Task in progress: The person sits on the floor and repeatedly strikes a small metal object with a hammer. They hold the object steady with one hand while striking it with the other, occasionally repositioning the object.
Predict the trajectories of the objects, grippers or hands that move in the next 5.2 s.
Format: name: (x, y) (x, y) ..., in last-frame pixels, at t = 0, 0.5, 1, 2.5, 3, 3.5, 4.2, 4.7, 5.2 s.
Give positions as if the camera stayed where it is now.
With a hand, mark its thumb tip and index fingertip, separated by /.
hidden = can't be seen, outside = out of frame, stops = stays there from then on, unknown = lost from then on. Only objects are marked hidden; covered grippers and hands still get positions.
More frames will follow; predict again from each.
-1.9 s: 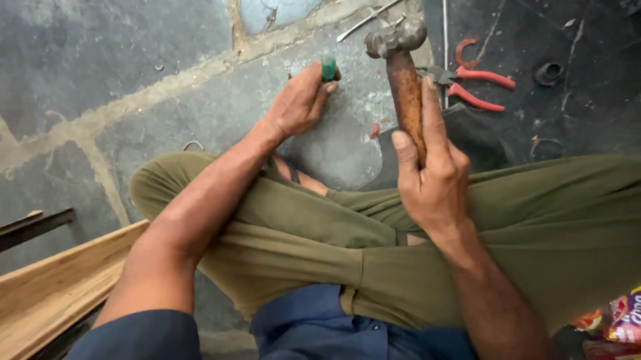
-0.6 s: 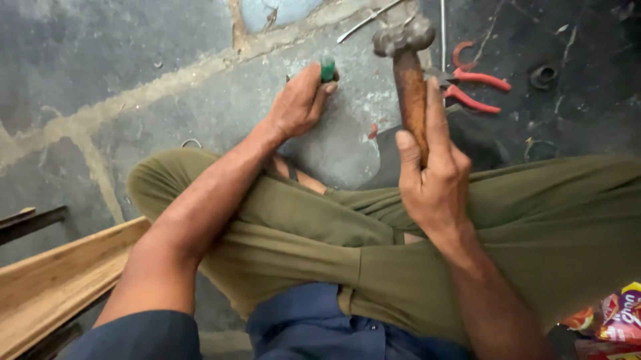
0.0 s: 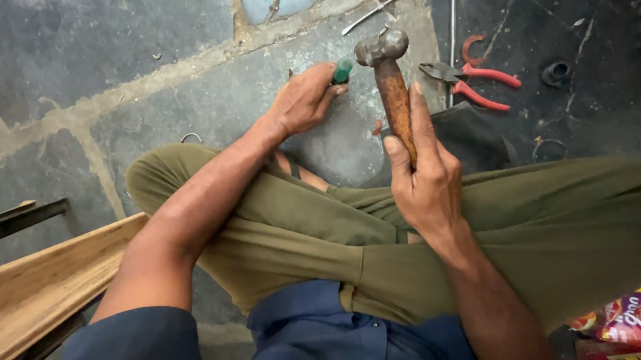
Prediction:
ball-peen hammer with wooden handle: (394, 92) (379, 97) (378, 95) (390, 100) (376, 97) (411, 86) (392, 94) (559, 116) (391, 90)
green-handled screwdriver: (340, 77) (341, 81) (340, 82) (339, 78) (336, 79) (329, 69) (335, 80) (339, 80) (324, 64)
left hand: (342, 90)/(337, 77) (345, 93)/(342, 78) (344, 93)/(341, 77) (343, 90)/(340, 73) (340, 92)/(338, 73) (332, 81)/(331, 73) (337, 93)/(334, 79) (340, 92)/(339, 75) (328, 76)/(327, 70)
right hand: (388, 135)/(418, 88) (380, 140)/(405, 88) (384, 145)/(401, 93) (389, 148)/(418, 98) (378, 138)/(402, 86) (403, 128)/(437, 80) (386, 138)/(418, 86) (439, 156)/(502, 103) (387, 131)/(414, 81)

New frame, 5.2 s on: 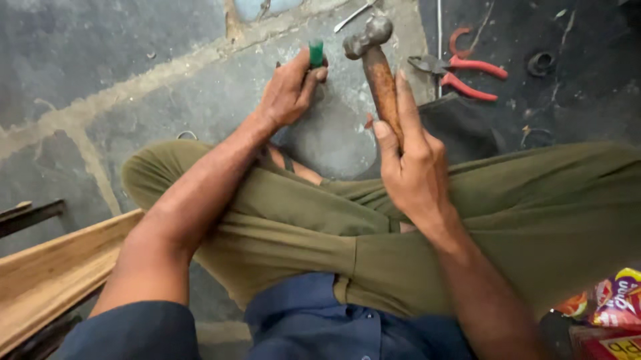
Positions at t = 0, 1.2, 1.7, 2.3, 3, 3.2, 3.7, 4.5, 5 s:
ball-peen hammer with wooden handle: (381, 82) (512, 89) (391, 76) (395, 78) (389, 78) (387, 80) (389, 83) (376, 93) (358, 98)
green-handled screwdriver: (316, 61) (330, 75) (305, 52) (304, 70) (298, 37) (313, 63) (314, 76) (315, 86) (323, 93)
left hand: (320, 73)/(319, 67) (331, 91)/(325, 81) (310, 66)/(311, 62) (290, 100)/(293, 74) (310, 53)/(316, 46) (316, 76)/(320, 61) (317, 91)/(312, 81) (321, 99)/(322, 82) (328, 104)/(319, 96)
right hand: (377, 123)/(402, 74) (434, 138)/(471, 83) (386, 114)/(412, 69) (389, 110)/(411, 67) (384, 109)/(407, 67) (384, 110)/(406, 67) (384, 112)/(406, 73) (376, 134)/(402, 82) (367, 142)/(386, 90)

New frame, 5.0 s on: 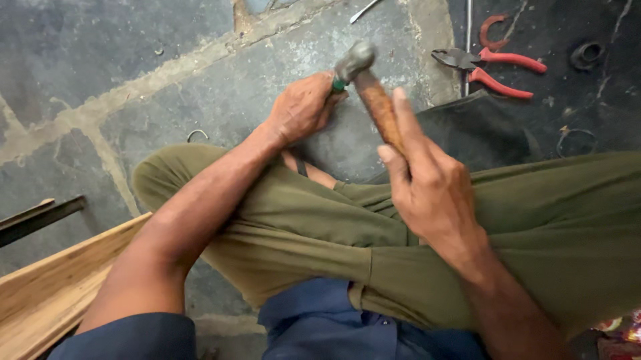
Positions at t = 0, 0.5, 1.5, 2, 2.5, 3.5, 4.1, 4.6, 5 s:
ball-peen hammer with wooden handle: (376, 100) (489, 103) (378, 99) (374, 103) (406, 89) (414, 84) (410, 86) (408, 89) (415, 89)
green-handled screwdriver: (338, 86) (344, 85) (339, 85) (337, 85) (336, 81) (337, 78) (329, 65) (332, 73) (332, 73)
left hand: (342, 98)/(333, 89) (344, 98)/(340, 86) (339, 98)/(338, 83) (335, 96)/(335, 85) (339, 97)/(334, 83) (336, 93)/(334, 78) (335, 77)/(331, 64) (335, 87)/(328, 75) (335, 85)/(330, 75)
right hand: (384, 147)/(407, 92) (410, 153)/(445, 90) (385, 144)/(406, 88) (381, 146)/(401, 92) (403, 131)/(432, 78) (405, 130)/(434, 77) (408, 124)/(435, 72) (406, 127)/(433, 75) (413, 136)/(452, 78)

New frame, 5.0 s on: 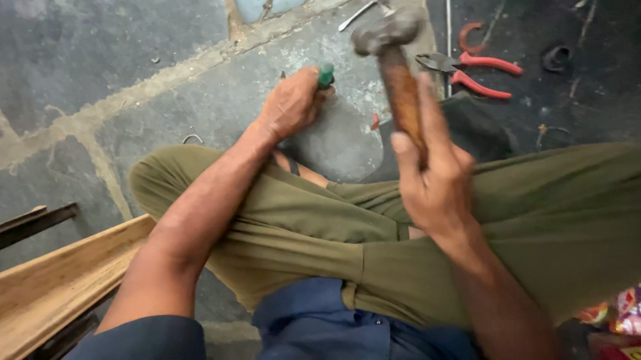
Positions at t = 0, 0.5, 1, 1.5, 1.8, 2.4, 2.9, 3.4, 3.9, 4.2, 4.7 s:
ball-peen hammer with wooden handle: (400, 88) (373, 93) (386, 91) (449, 104) (368, 94) (394, 83) (359, 101) (358, 97) (357, 99) (415, 84) (391, 78)
green-handled screwdriver: (324, 80) (319, 74) (325, 82) (332, 84) (328, 81) (320, 75) (326, 81) (327, 80) (327, 75) (324, 75) (302, 55)
left hand: (326, 91)/(322, 82) (324, 87)/(319, 76) (322, 93)/(320, 82) (328, 95)/(329, 79) (329, 93)/(325, 79) (322, 86)/(317, 73) (320, 89)/(321, 79) (325, 89)/(320, 80) (320, 84)/(320, 74) (321, 86)/(319, 75) (310, 67)/(308, 54)
right hand: (399, 133)/(433, 77) (374, 135)/(397, 80) (384, 130)/(409, 78) (415, 160)/(471, 102) (374, 137)/(393, 87) (390, 124)/(416, 75) (363, 143)/(383, 92) (363, 142)/(379, 89) (371, 135)/(395, 88) (387, 136)/(429, 78) (384, 117)/(414, 65)

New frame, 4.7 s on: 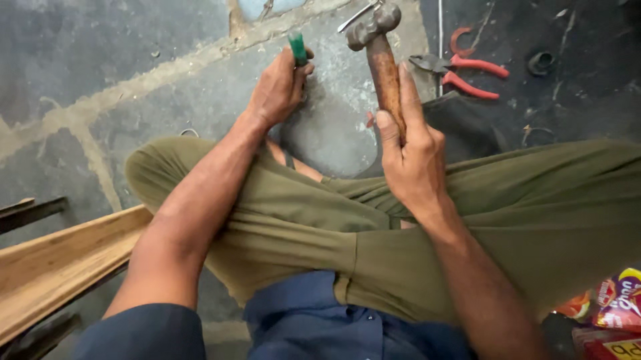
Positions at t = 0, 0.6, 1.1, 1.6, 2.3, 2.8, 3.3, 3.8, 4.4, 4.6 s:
ball-peen hammer with wooden handle: (386, 76) (384, 89) (377, 83) (374, 90) (400, 78) (387, 83) (379, 81) (375, 84) (374, 88) (380, 78)
green-handled screwdriver: (299, 56) (312, 75) (303, 63) (311, 75) (256, 49) (290, 59) (273, 31) (301, 53) (304, 63) (310, 67)
small metal cylinder: hidden hidden hidden hidden (285, 86) (294, 87) (291, 91) (297, 96) (299, 103) hidden
left hand: (308, 68)/(305, 55) (318, 84)/(308, 77) (308, 75)/(306, 63) (315, 87)/(309, 78) (271, 55)/(265, 41) (297, 102)/(278, 71) (279, 40)/(287, 33) (306, 63)/(309, 55) (307, 72)/(308, 66) (312, 77)/(311, 69)
right hand: (379, 113)/(408, 64) (378, 129)/(411, 81) (374, 120)/(398, 72) (371, 129)/(400, 79) (391, 103)/(414, 63) (381, 110)/(401, 68) (375, 109)/(397, 70) (372, 114)/(392, 77) (374, 120)/(393, 82) (375, 113)/(403, 69)

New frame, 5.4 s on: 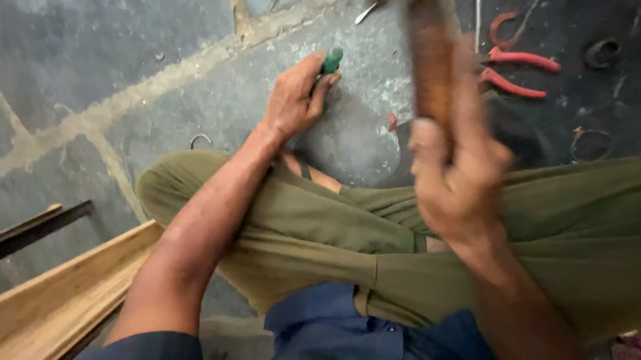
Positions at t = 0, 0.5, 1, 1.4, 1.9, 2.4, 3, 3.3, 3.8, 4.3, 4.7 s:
ball-peen hammer with wooden handle: (433, 65) (382, 76) (385, 73) (433, 84) (382, 78) (368, 79) (353, 82) (416, 62) (383, 73) (577, 126) (381, 78)
green-handled screwdriver: (329, 67) (323, 64) (325, 68) (328, 70) (316, 61) (324, 64) (320, 68) (301, 45) (323, 61) (325, 61) (319, 59)
left hand: (331, 78)/(330, 64) (326, 74)/(320, 58) (330, 79)/(323, 69) (332, 80)/(326, 65) (322, 70)/(312, 68) (328, 76)/(321, 66) (325, 76)/(321, 66) (308, 53)/(308, 47) (328, 71)/(321, 50) (329, 73)/(322, 56) (324, 69)/(318, 59)
right hand: (423, 123)/(470, 55) (382, 120)/(411, 65) (383, 120)/(415, 62) (427, 133)/(476, 76) (381, 123)/(407, 64) (373, 125)/(394, 66) (369, 127)/(388, 67) (408, 102)/(444, 45) (379, 118)/(410, 60) (412, 148)/(450, 88) (377, 117)/(406, 57)

